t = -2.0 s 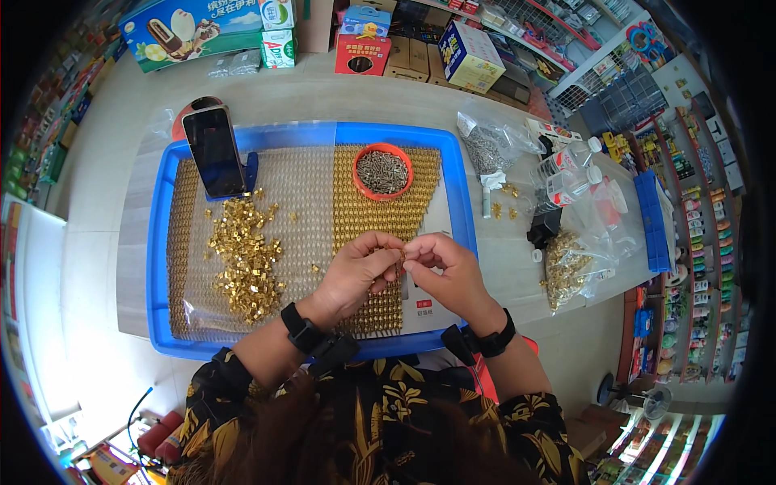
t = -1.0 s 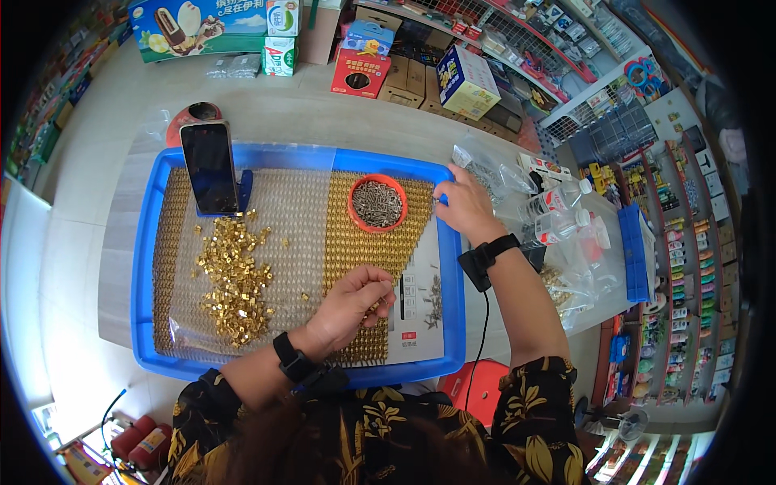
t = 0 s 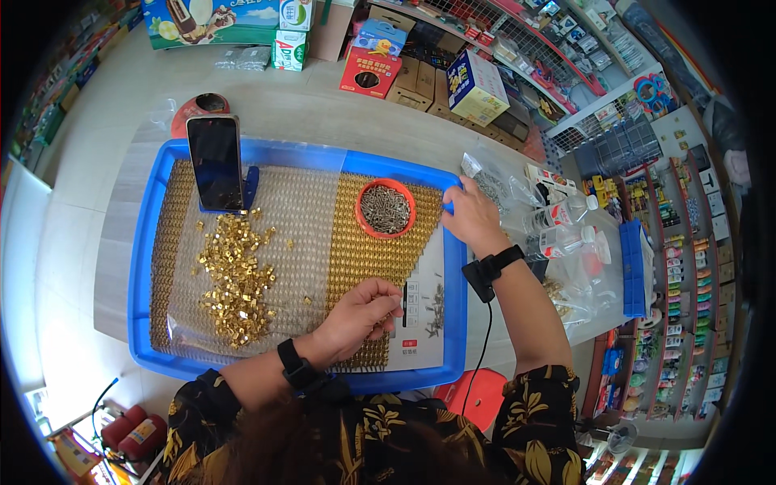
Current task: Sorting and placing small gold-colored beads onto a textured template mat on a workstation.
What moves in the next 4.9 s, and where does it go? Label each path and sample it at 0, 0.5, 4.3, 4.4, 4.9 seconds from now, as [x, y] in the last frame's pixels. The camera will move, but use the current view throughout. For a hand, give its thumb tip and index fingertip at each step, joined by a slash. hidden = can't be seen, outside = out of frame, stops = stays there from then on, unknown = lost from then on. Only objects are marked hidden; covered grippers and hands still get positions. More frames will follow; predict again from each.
right hand: [450, 214]/[450, 202] [452, 213]/[452, 208] [452, 219]/[449, 205] [452, 219]/[450, 206] [454, 245]/[454, 240]

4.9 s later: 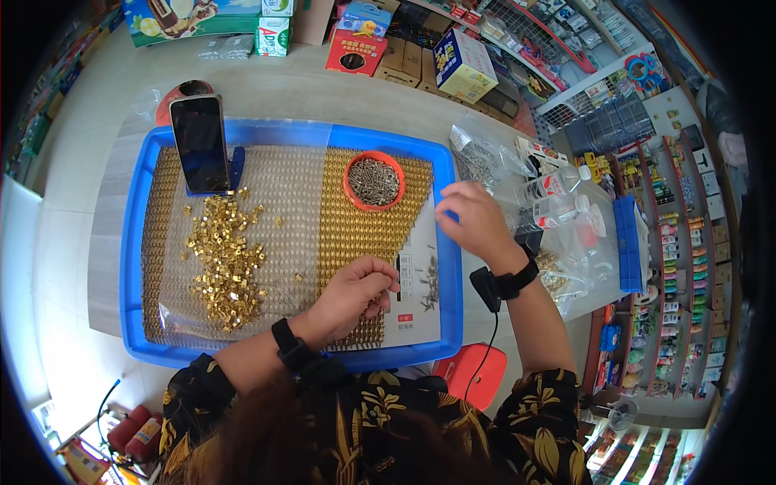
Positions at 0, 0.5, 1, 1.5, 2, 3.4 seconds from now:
right hand: [446, 216]/[445, 212] [433, 240]/[434, 240] [434, 244]/[433, 240] [433, 249]/[433, 242] [409, 248]/[405, 239] [404, 277]/[400, 263]

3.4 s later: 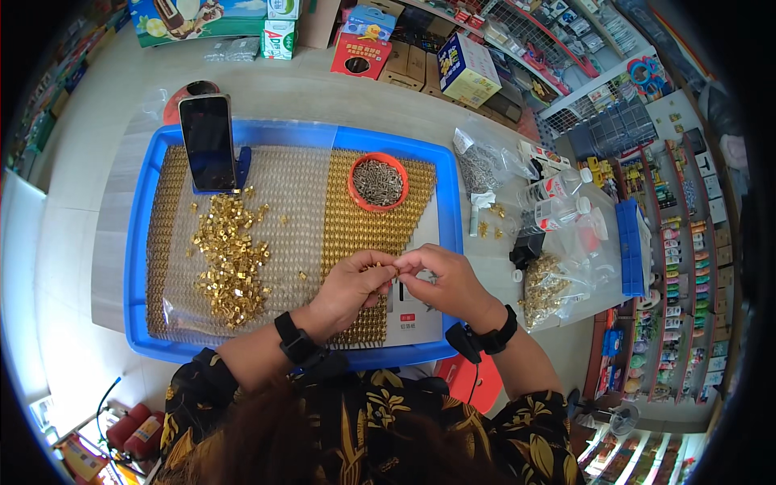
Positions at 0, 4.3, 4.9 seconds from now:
right hand: [406, 276]/[403, 262] [443, 189]/[442, 185] [445, 188]/[442, 186]

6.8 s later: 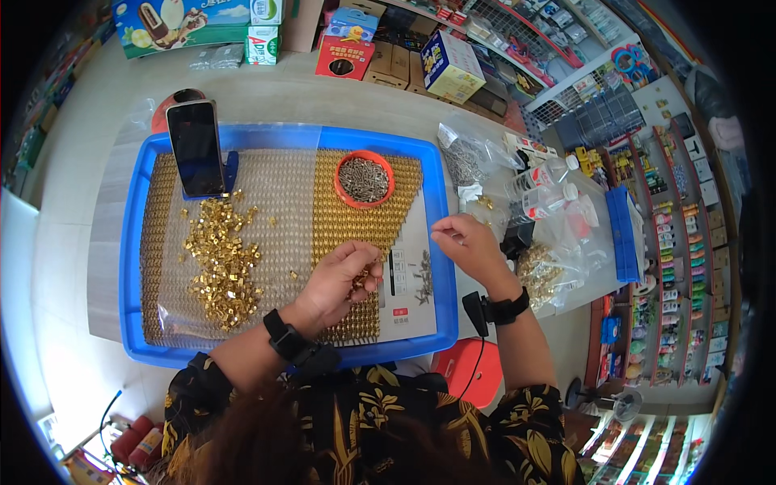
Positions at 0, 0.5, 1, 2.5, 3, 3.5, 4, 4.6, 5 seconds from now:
handful of small gold beads: [360, 279] [362, 280] [359, 277] [357, 299] [356, 302] [345, 284] [346, 283] [352, 288] [351, 288]
small gold bead: hidden hidden [383, 259] [381, 280] [379, 285] [380, 275] hidden hidden hidden
left hand: [372, 254]/[376, 254] [373, 255]/[377, 256] [372, 255]/[378, 252] [370, 278]/[373, 275] [372, 280]/[374, 276] [358, 260]/[360, 258] [359, 262]/[362, 256] [365, 267]/[372, 262] [365, 268]/[373, 263]
right hand: [440, 241]/[440, 234] [436, 266]/[438, 261] [417, 261]/[420, 259] [387, 286]/[389, 279] [385, 293]/[386, 282] [392, 285]/[390, 275] [387, 278]/[392, 268] [419, 278]/[424, 274] [422, 291]/[426, 288]

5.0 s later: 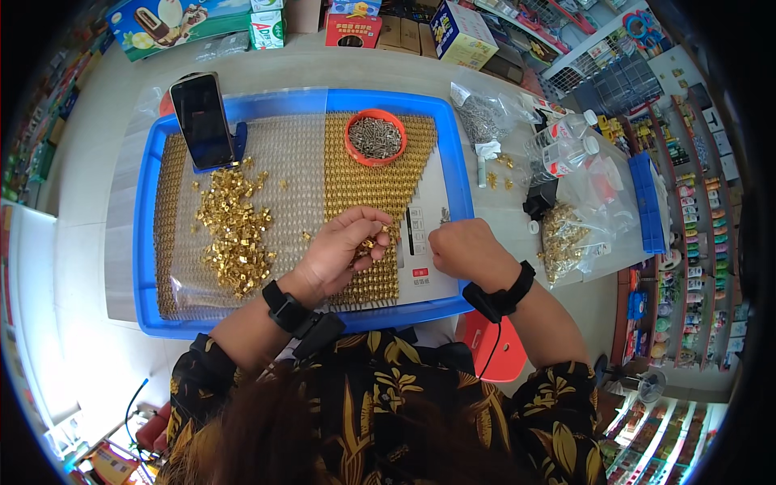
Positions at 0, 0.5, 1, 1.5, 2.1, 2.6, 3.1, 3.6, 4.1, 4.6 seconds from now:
small gold bead: [387, 228] [392, 230] [396, 231] [395, 231] [407, 231] [401, 242] hidden hidden hidden hidden
left hand: [378, 225]/[387, 220] [380, 224]/[388, 221] [390, 235]/[393, 233] [387, 232]/[390, 230] [386, 231]/[390, 225] [377, 220]/[382, 217] [379, 225]/[383, 221] [382, 228]/[385, 225] [384, 226]/[385, 221] [392, 236]/[397, 231]
right hand: [442, 251]/[446, 248] [434, 264]/[437, 259] [401, 234]/[396, 223] [403, 234]/[401, 225] [415, 238]/[415, 225] [409, 249]/[410, 237] [414, 242]/[418, 235] [446, 241]/[448, 241] [435, 249]/[438, 246] [406, 236]/[404, 229]

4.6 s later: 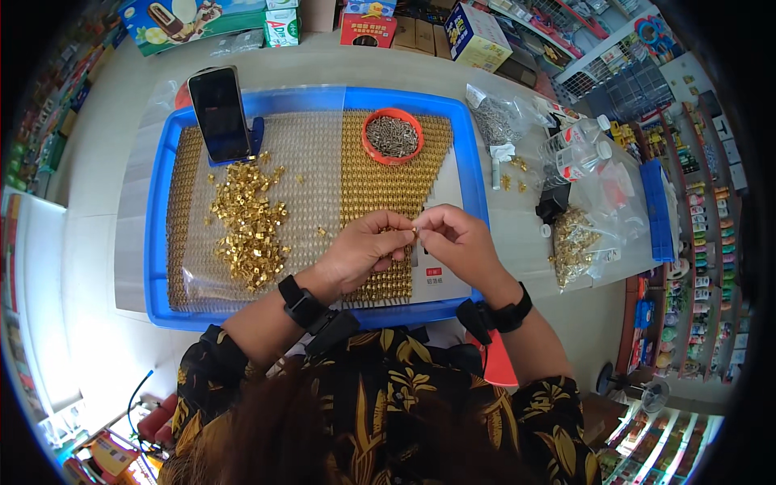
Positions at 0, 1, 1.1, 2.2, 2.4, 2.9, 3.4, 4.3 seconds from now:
handful of small gold beads: [388, 257] [380, 243] [380, 242] [383, 249] [383, 246] [384, 250] [386, 253] hidden
small gold bead: [415, 230] [425, 245] [425, 250] hidden hidden hidden hidden hidden
left hand: [409, 234]/[413, 229] [397, 225]/[401, 220] [394, 222]/[397, 217] [396, 215]/[409, 217] [397, 221]/[410, 219] [402, 228]/[407, 221] [406, 231]/[410, 228] unknown
right hand: [422, 235]/[421, 228] [430, 250]/[429, 237] [431, 253]/[430, 240] [448, 247]/[451, 239] [451, 254]/[459, 250] [441, 257]/[445, 253] [420, 238]/[420, 231] [420, 240]/[422, 233]

